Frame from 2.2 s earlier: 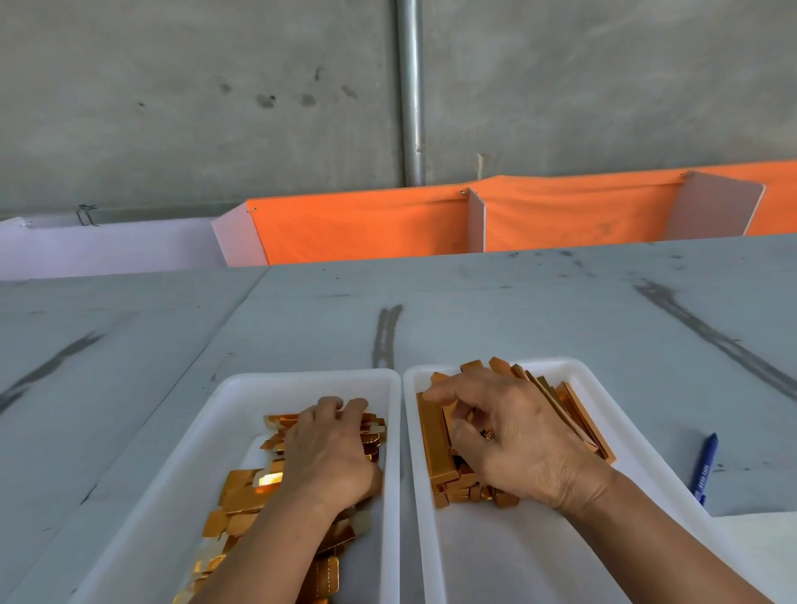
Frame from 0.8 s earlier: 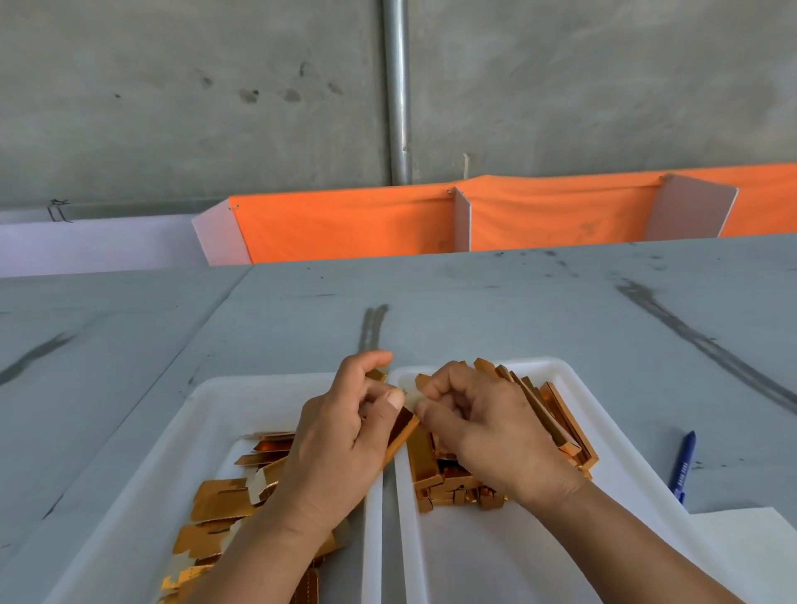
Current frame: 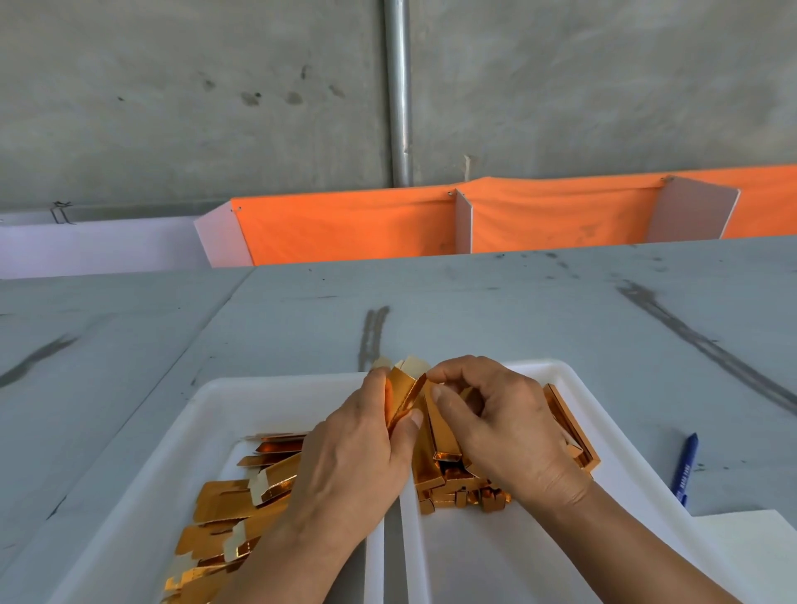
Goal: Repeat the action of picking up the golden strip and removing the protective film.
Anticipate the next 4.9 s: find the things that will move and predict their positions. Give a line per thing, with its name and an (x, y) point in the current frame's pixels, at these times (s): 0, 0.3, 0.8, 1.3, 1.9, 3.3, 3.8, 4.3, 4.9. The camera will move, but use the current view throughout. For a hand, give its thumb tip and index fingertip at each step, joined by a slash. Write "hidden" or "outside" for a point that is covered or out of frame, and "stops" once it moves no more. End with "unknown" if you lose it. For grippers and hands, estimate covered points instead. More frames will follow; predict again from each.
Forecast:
slim golden foil box: (397, 399) (408, 406) (417, 413) (419, 418) stops
left hand: (425, 404)/(389, 349) (431, 408)/(410, 351) (446, 417)/(425, 368) (449, 422)/(427, 374) (451, 426)/(421, 359) (455, 430)/(430, 381) (457, 441)/(436, 384) (456, 439)/(435, 384) (451, 434)/(431, 395)
right hand: (437, 383)/(423, 372) (422, 398)/(416, 397) (452, 369)/(450, 373) (450, 377)/(435, 386) (455, 379)/(434, 386) (437, 384)/(433, 389) (446, 386)/(443, 390) (450, 386)/(434, 389) (447, 393)/(430, 390)

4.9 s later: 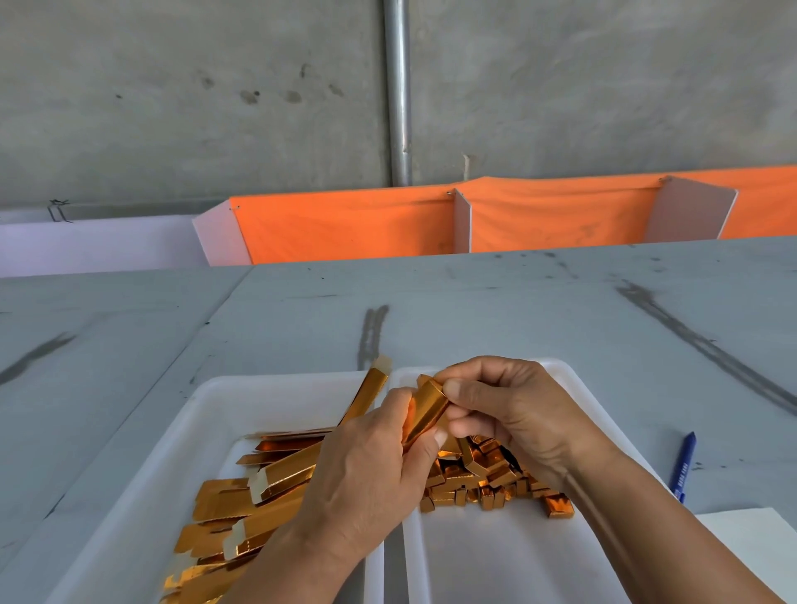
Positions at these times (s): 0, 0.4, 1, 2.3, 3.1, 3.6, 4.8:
slim golden foil box: (421, 417) (409, 407) (417, 418) (383, 392) (404, 406) (413, 410) (409, 402)
left hand: (451, 432)/(431, 393) (438, 421)/(417, 391) (448, 422)/(426, 386) (417, 397)/(403, 385) (436, 418)/(410, 405) (445, 430)/(420, 413) (438, 420)/(411, 403)
right hand: (448, 391)/(430, 388) (435, 385)/(419, 371) (431, 385)/(428, 391) (431, 385)/(424, 372) (428, 386)/(418, 393) (443, 372)/(423, 377) (455, 359)/(433, 347)

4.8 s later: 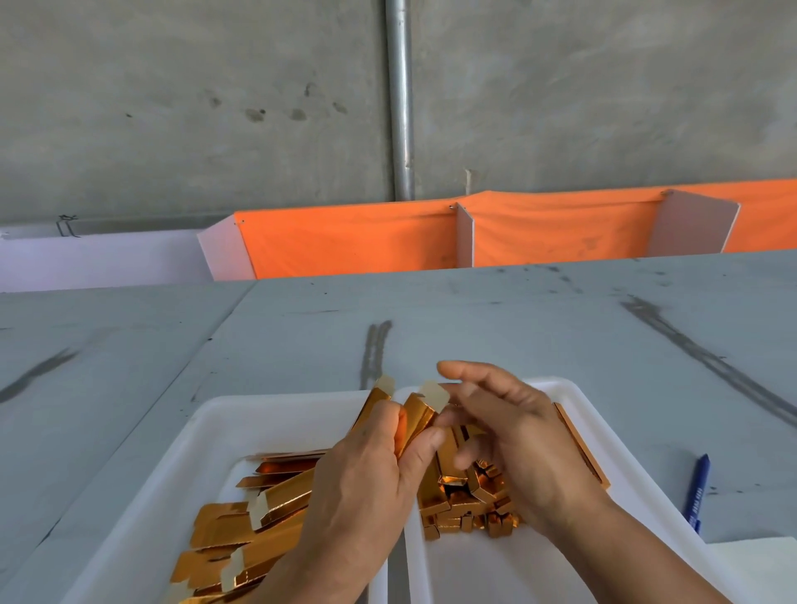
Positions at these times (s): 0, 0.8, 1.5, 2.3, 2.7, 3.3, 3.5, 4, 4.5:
slim golden foil box: (412, 427) (423, 440) (428, 443) (416, 435) (411, 436) (429, 419) (418, 407) (459, 401) (541, 393)
slim golden foil box: (369, 410) (369, 410) (369, 410) (369, 410) (369, 410) (369, 410) (369, 410) (369, 410) (349, 428)
left hand: (443, 448)/(414, 428) (459, 460)/(427, 441) (463, 467)/(434, 450) (453, 453)/(426, 421) (443, 460)/(419, 412) (450, 447)/(443, 387) (435, 437)/(431, 391) (451, 432)/(423, 373) (347, 455)/(331, 434)
right hand: (459, 382)/(436, 370) (436, 400)/(426, 409) (438, 399)/(436, 412) (440, 409)/(431, 414) (426, 421)/(425, 422) (461, 378)/(457, 383) (434, 409)/(433, 364) (463, 389)/(480, 325) (559, 370)/(539, 350)

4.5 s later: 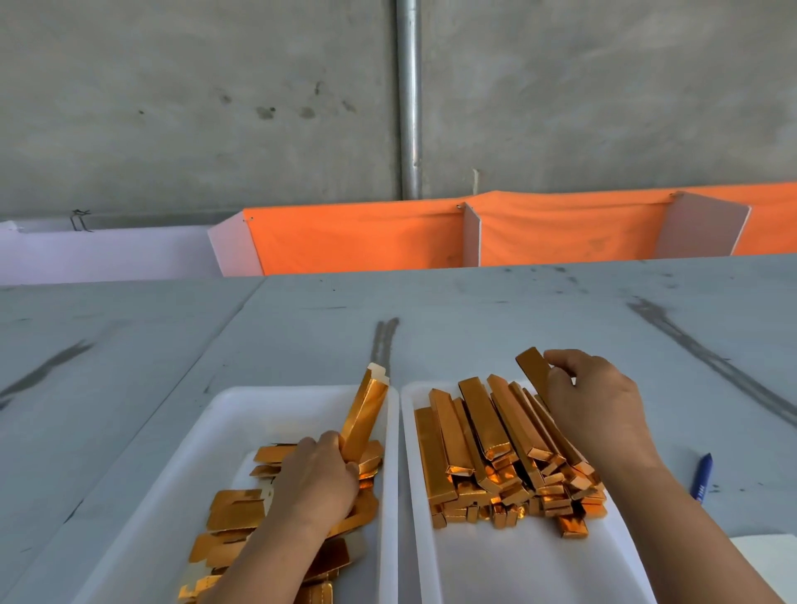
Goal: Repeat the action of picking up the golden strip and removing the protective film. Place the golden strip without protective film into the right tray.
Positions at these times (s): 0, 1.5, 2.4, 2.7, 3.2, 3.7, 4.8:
slim golden foil box: (548, 389) hidden (517, 390) (517, 390) hidden hidden hidden
slim golden foil box: (361, 418) (425, 407) (420, 413) (426, 425) (434, 430) (432, 426) (431, 415)
left hand: (357, 445)/(342, 425) (442, 424)/(438, 412) (449, 433)/(422, 416) (459, 437)/(435, 413) (468, 453)/(445, 418) (467, 450)/(445, 410) (462, 448)/(435, 425)
right hand: (565, 367)/(546, 347) (456, 397)/(445, 363) (446, 406)/(426, 399) (441, 409)/(437, 437) (447, 409)/(440, 402) (449, 403)/(448, 405) (460, 376)/(439, 394)

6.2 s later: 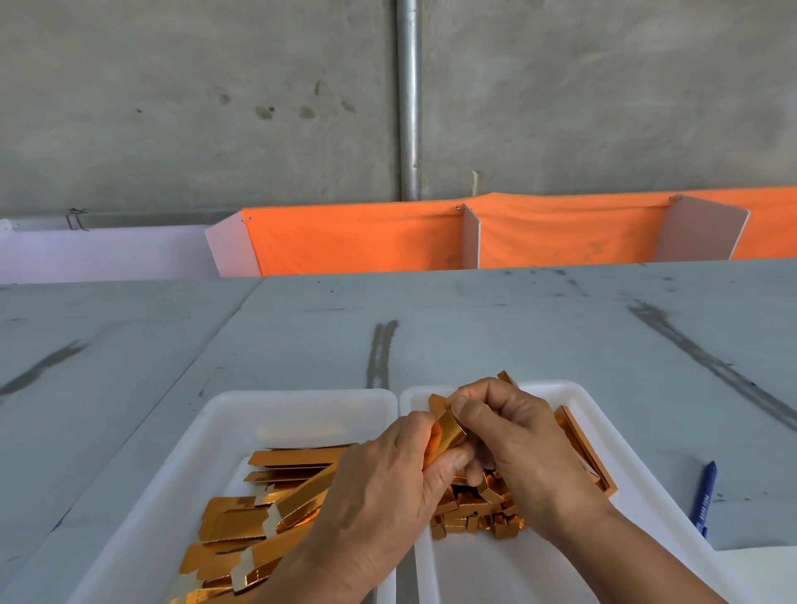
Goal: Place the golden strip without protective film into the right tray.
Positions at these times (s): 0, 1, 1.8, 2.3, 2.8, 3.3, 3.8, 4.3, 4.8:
slim golden foil box: (438, 441) (429, 429) (428, 436) (409, 374) (358, 384) (418, 425) (408, 419) (426, 428) (438, 435)
left hand: (472, 467)/(452, 434) (461, 460)/(432, 433) (458, 459)/(438, 421) (411, 400)/(376, 338) (379, 374)/(386, 382) (454, 441)/(430, 420) (440, 429)/(407, 418) (452, 436)/(426, 415) (472, 460)/(443, 422)
right hand: (456, 396)/(444, 417) (449, 407)/(440, 408) (441, 414)/(443, 417) (477, 387)/(464, 396) (437, 421)/(429, 422) (454, 392)/(440, 412) (448, 406)/(432, 394) (438, 417)/(433, 428) (458, 396)/(450, 392)

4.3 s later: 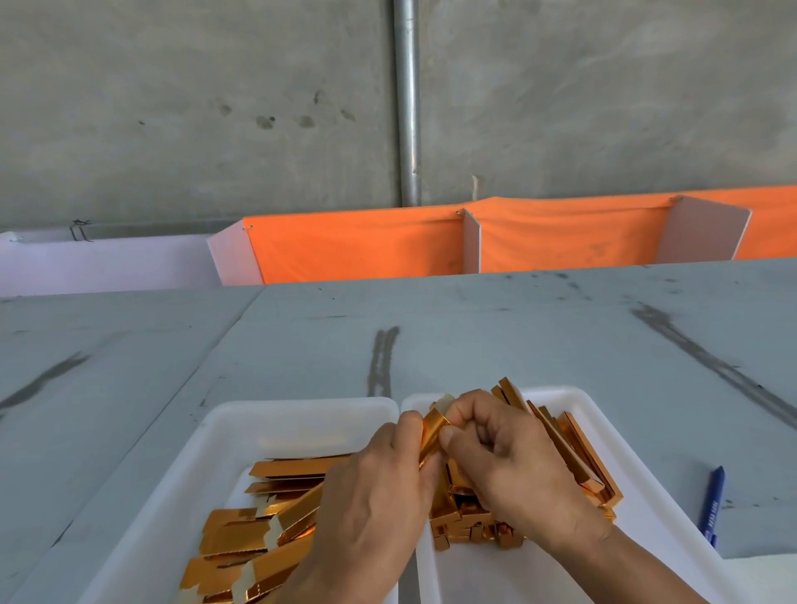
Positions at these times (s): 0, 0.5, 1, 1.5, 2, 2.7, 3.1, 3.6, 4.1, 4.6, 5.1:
slim golden foil box: (427, 437) (439, 444) (434, 446) (428, 438) (435, 442) (428, 442) (439, 443) (441, 448) (443, 447) (437, 443) (430, 436)
left hand: (453, 445)/(427, 424) (474, 470)/(444, 431) (467, 468)/(439, 438) (457, 443)/(426, 414) (462, 447)/(436, 408) (463, 446)/(434, 438) (472, 467)/(443, 451) (478, 474)/(449, 447) (476, 476)/(450, 446) (467, 473)/(443, 421) (456, 453)/(431, 419)
right hand: (438, 426)/(433, 437) (459, 404)/(451, 401) (460, 416)/(438, 412) (443, 425)/(432, 411) (442, 423)/(436, 422) (448, 420)/(429, 416) (472, 390)/(447, 406) (445, 419)/(445, 420) (448, 416)/(447, 418) (451, 412)/(448, 418) (453, 417)/(437, 410)

